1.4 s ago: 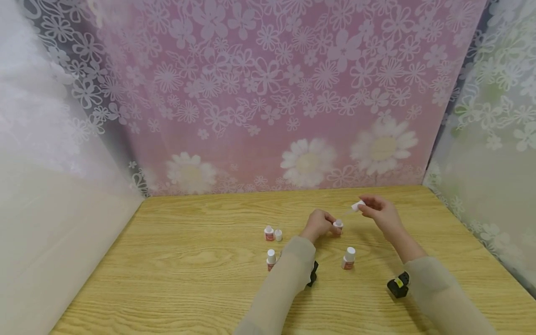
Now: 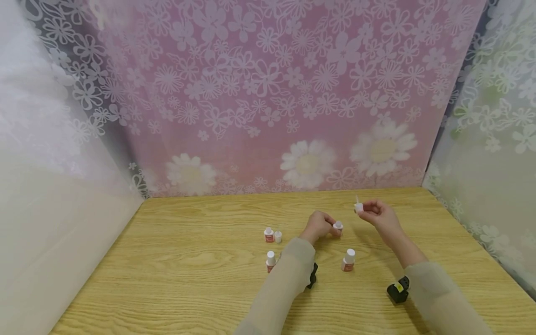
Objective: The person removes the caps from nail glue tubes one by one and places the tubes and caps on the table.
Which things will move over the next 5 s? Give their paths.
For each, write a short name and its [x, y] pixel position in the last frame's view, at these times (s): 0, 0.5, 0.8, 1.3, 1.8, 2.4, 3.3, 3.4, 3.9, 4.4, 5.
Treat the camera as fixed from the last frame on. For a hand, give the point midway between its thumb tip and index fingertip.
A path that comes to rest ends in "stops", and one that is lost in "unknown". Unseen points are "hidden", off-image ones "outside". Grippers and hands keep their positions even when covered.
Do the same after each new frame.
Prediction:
white nail glue cap with brush: [358, 207] [353, 214] [351, 217] [350, 222] [349, 226] [347, 229] stops
left hand: [344, 229] [344, 229] [344, 230] [345, 230] [345, 230] [344, 230] [345, 230] [344, 230] [345, 230] [347, 226] [347, 218]
right hand: [363, 208] [357, 213] [354, 216] [353, 221] [352, 226] [352, 230] [350, 229] [351, 229] [351, 228] [355, 222] [355, 217]

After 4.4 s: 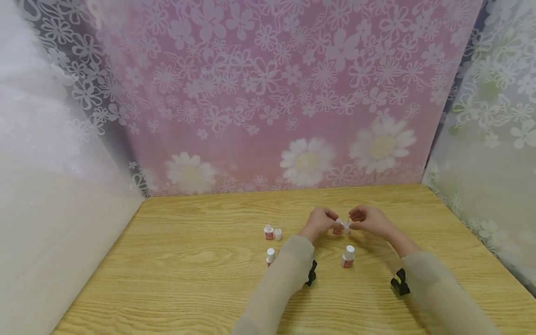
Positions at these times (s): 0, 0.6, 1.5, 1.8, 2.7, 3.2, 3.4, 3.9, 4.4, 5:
left hand: [346, 223] [347, 215] [346, 224] [335, 230] [280, 239] [268, 247] [269, 251] [278, 261] stops
right hand: [354, 219] [354, 214] [352, 219] [346, 225] [310, 240] [288, 243] [281, 243] [274, 252] stops

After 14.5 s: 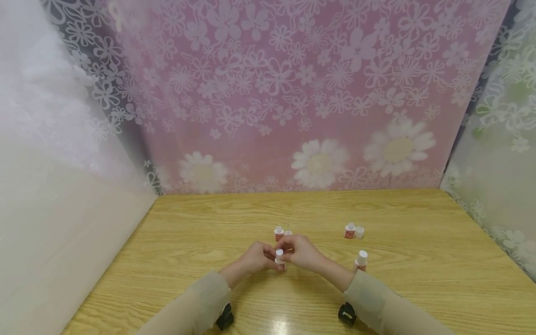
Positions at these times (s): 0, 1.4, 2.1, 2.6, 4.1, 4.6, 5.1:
white nail glue cap with brush: [280, 253] [279, 252] [280, 252] [280, 252] [280, 252] [280, 248] [282, 242]
right hand: [282, 254] [284, 254] [283, 255] [283, 254] [283, 254] [283, 248] [285, 241]

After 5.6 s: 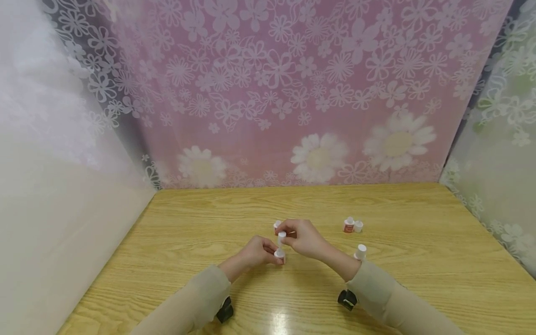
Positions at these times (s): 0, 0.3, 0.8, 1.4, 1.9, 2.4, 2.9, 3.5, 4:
white nail glue cap with brush: [282, 236] [283, 234] [289, 220] [297, 215] [297, 215] [299, 216] [300, 215] [297, 220] [291, 239]
right hand: [283, 237] [284, 232] [292, 217] [302, 211] [304, 214] [307, 218] [309, 220] [302, 220] [296, 240]

